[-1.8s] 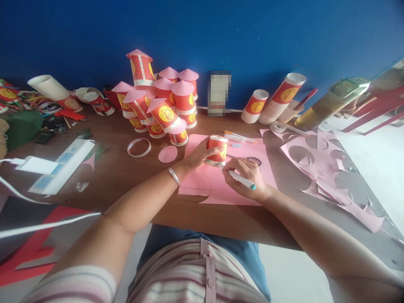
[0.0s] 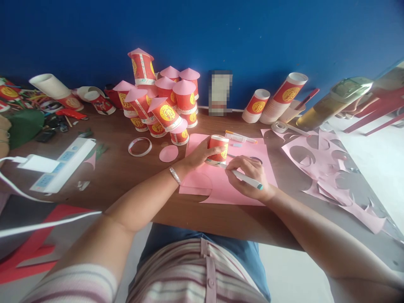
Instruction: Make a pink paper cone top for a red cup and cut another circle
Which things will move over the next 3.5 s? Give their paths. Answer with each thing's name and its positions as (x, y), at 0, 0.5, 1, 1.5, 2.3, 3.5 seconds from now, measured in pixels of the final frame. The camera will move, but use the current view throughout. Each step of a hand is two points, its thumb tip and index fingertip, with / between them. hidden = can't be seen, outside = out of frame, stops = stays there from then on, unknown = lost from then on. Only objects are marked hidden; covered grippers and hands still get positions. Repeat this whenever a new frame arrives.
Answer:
white marker with teal end: (247, 178) (253, 166) (251, 166) (247, 172) (244, 173) (249, 170)
left hand: (229, 148)/(225, 145) (226, 144)/(220, 144) (221, 138)/(221, 144) (225, 142)/(218, 146) unknown
right hand: (230, 167)/(230, 174) (233, 162)/(236, 166) (230, 163)/(233, 167) (229, 165)/(232, 170) (227, 166)/(228, 171) (230, 162)/(233, 167)

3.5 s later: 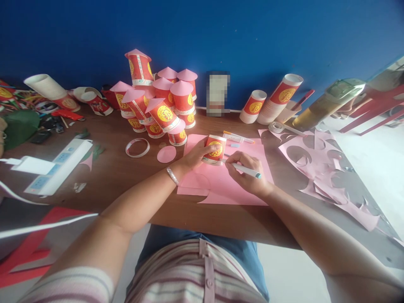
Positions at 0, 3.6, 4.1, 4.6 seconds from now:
white marker with teal end: (246, 170) (240, 176) stops

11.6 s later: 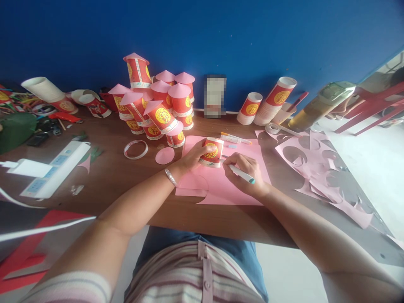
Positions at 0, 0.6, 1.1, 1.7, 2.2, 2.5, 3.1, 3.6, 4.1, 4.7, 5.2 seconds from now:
right hand: (229, 163)/(228, 168) (228, 164)/(226, 171) (227, 165)/(227, 171) (224, 169)/(225, 173) (221, 170)/(223, 173) (223, 168)/(225, 173) (224, 167)/(224, 173) (222, 168)/(223, 173) (223, 168)/(222, 173) (226, 164)/(226, 169) (227, 165)/(225, 169)

